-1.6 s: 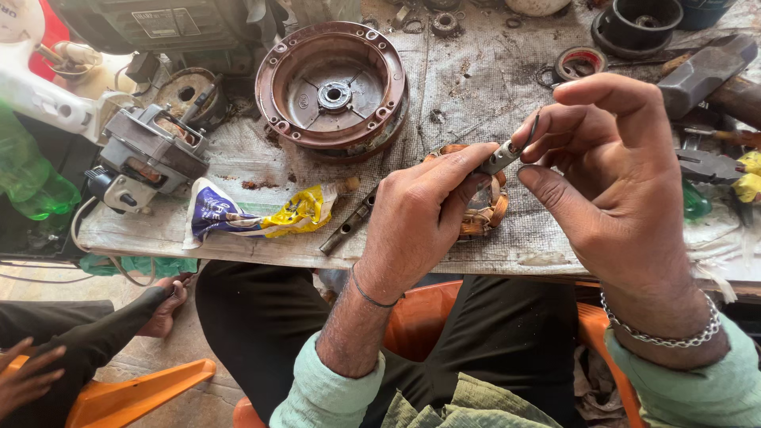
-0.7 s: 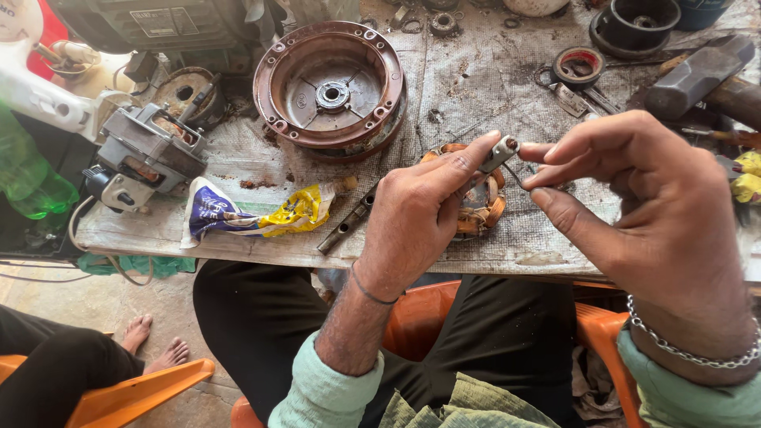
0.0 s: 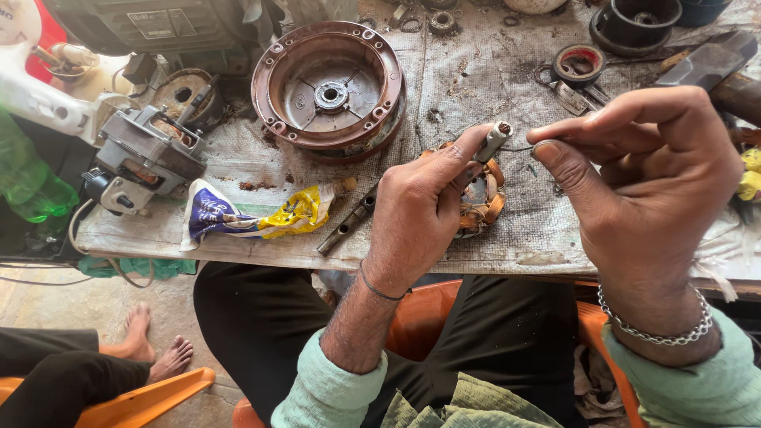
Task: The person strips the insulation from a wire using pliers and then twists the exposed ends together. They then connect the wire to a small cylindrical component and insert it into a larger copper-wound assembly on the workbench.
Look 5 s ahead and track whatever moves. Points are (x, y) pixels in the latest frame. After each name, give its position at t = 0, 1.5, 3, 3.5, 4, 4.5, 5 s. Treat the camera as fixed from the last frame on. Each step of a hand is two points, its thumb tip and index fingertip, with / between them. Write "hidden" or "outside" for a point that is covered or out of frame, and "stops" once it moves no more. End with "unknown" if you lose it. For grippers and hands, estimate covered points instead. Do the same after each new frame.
copper-wound fan stator with metal shaft and lead wires: (468, 190) (474, 196) (475, 197) (477, 196) (488, 195) stops
left hand: (460, 176)/(488, 121) (484, 164)/(498, 122) (488, 154)/(507, 131) (492, 159)/(498, 146) (490, 155)/(485, 153) (486, 145)/(480, 144) (493, 158)/(505, 137)
right hand: (546, 135)/(596, 119) (516, 125)/(540, 118) (518, 146)/(523, 126) (534, 155)/(535, 147) (514, 136)/(538, 139) (508, 141)/(534, 142) (506, 157)/(516, 147)

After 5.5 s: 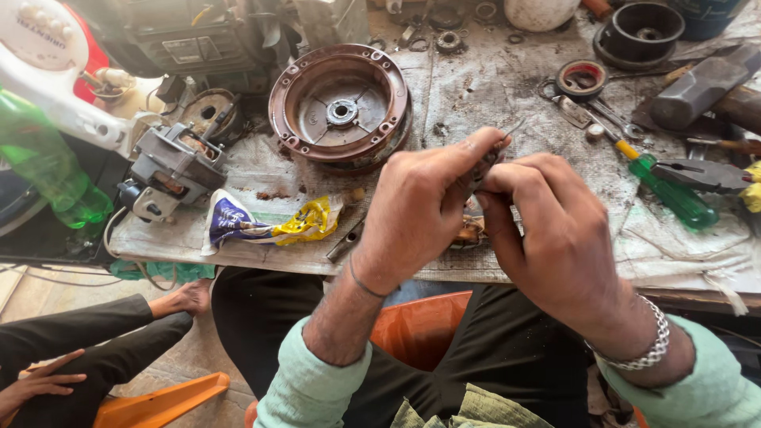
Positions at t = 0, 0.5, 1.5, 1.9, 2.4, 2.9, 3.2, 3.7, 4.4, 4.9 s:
left hand: (473, 171)/(500, 125) (457, 149)/(471, 109) (481, 166)/(494, 135) (481, 172)/(500, 140) (485, 179)/(501, 145) (483, 170)/(497, 134) (480, 181)/(498, 141) (483, 179)/(498, 144) (457, 158)/(467, 119) (489, 176)/(502, 157)
right hand: (490, 192)/(497, 178) (492, 225)/(494, 208) (498, 211)/(519, 214) (489, 226)/(529, 226) (482, 198)/(494, 191) (514, 221)/(519, 211) (517, 177)/(505, 156) (518, 179)/(522, 172) (506, 190)/(519, 188) (535, 164)/(538, 161)

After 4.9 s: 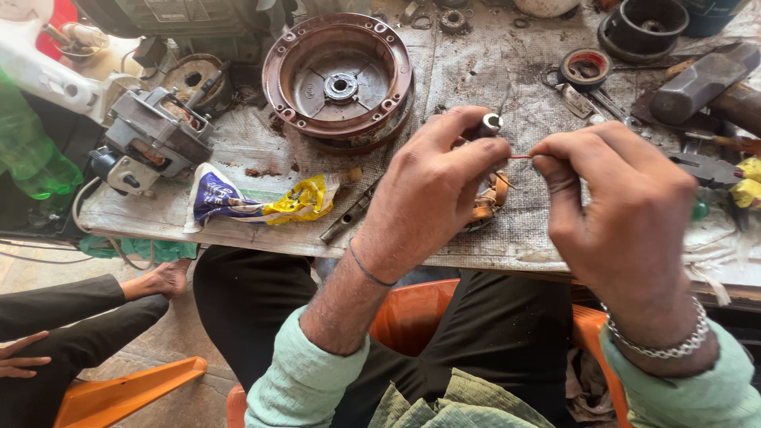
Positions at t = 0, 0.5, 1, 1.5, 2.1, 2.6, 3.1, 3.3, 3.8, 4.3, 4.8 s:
copper-wound fan stator with metal shaft and lead wires: (478, 190) (483, 190) (482, 186) (483, 187) (475, 181) (480, 189) (485, 175) (481, 170) (473, 181) (473, 178) (463, 185)
pliers with red and yellow-taped handles: (744, 178) (744, 178) (744, 178) (744, 178) (744, 178) (744, 178) (744, 178) (744, 178) (744, 178) outside hidden
left hand: (491, 163)/(507, 143) (488, 170)/(511, 148) (486, 155)/(497, 140) (496, 163)/(498, 150) (502, 170)/(496, 159) (508, 176)/(509, 159) (504, 183)/(516, 151) (499, 190)/(514, 160) (515, 184)/(507, 172) (514, 181)/(517, 160) (480, 152)/(485, 137)
right hand: (540, 151)/(544, 148) (559, 146)/(564, 170) (564, 164)/(591, 147) (544, 150)/(551, 149) (577, 144)/(596, 121) (534, 156)/(537, 149) (549, 173)/(539, 147) (541, 175)/(540, 169) (706, 191)/(714, 151) (715, 179)/(730, 144) (732, 267)/(632, 207)

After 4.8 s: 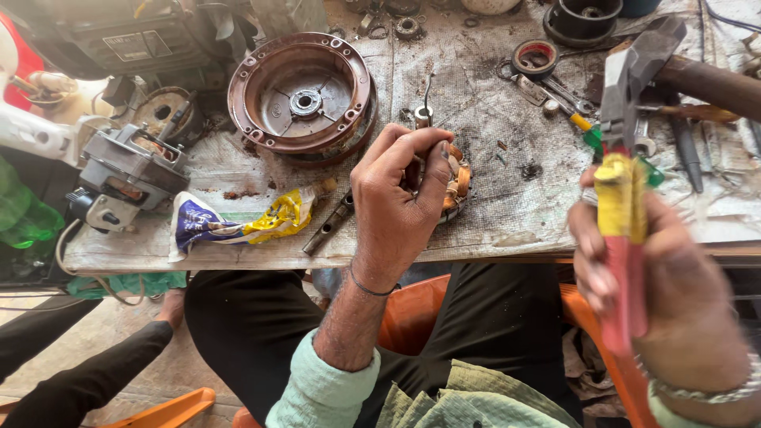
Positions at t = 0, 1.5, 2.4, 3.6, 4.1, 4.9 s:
pliers with red and yellow-taped handles: (621, 190) (504, 215) (511, 220) (550, 213) (539, 219) (511, 222)
left hand: (444, 148)/(447, 134) (459, 167)/(456, 150) (446, 175)/(459, 158) (438, 175)/(450, 162) (443, 172)/(462, 150) (441, 186)/(450, 161)
right hand: (683, 226)/(592, 182) (541, 282)/(528, 233) (525, 276)/(530, 258) (568, 262)/(554, 246) (540, 275)/(520, 249) (512, 292)/(502, 261)

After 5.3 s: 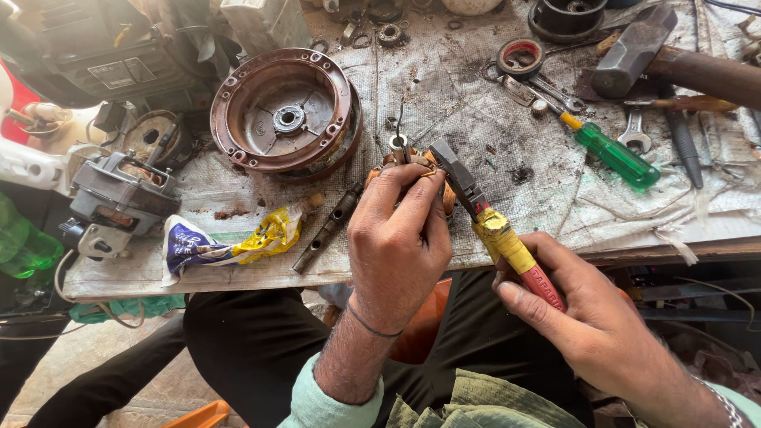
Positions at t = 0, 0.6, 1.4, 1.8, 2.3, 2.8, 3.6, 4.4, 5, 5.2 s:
copper-wound fan stator with metal shaft and lead wires: (419, 185) (421, 189) (424, 193) (424, 201) stops
pliers with red and yellow-taped handles: (495, 231) (535, 205) (572, 144) (511, 104) (498, 94) (547, 82) (540, 77) (510, 189) (500, 210) (499, 214)
left hand: (435, 194)/(439, 172) (430, 185)/(431, 165) (433, 171)/(426, 68) (430, 161)/(434, 91) (425, 173)/(420, 158) (433, 178)/(436, 161) (445, 178)/(447, 164) (433, 162)/(437, 155) (435, 181)/(437, 175) (438, 180)/(434, 177)
right hand: (505, 294)/(498, 266) (532, 258)/(531, 243) (526, 231)/(552, 189) (458, 195)/(498, 145) (436, 184)/(483, 136) (449, 163)/(516, 129) (476, 146)/(516, 125) (505, 243)/(523, 209) (497, 262)/(511, 220) (501, 266)/(515, 227)

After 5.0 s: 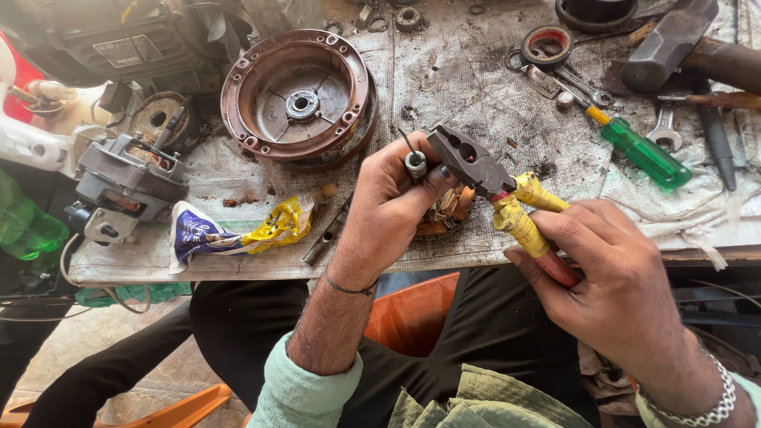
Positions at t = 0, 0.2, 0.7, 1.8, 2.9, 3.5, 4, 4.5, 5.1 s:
pliers with red and yellow-taped handles: (518, 207) (517, 210) (515, 216) (502, 224) (576, 192) (490, 85) (507, 92) (502, 107) (560, 116)
left hand: (452, 174)/(455, 168) (455, 174)/(451, 170) (462, 177)/(455, 173) (438, 166)/(447, 190) (429, 168)/(446, 171) (432, 170)/(448, 171) (434, 162)/(450, 170) (432, 164)/(447, 169) (426, 148)/(428, 131)
right hand: (512, 260)/(530, 217) (517, 264)/(534, 225) (512, 279)/(532, 237) (524, 289)/(507, 250) (566, 267)/(572, 231) (457, 170)/(481, 129) (472, 177)/(495, 134) (468, 180)/(496, 143) (553, 172)/(587, 139)

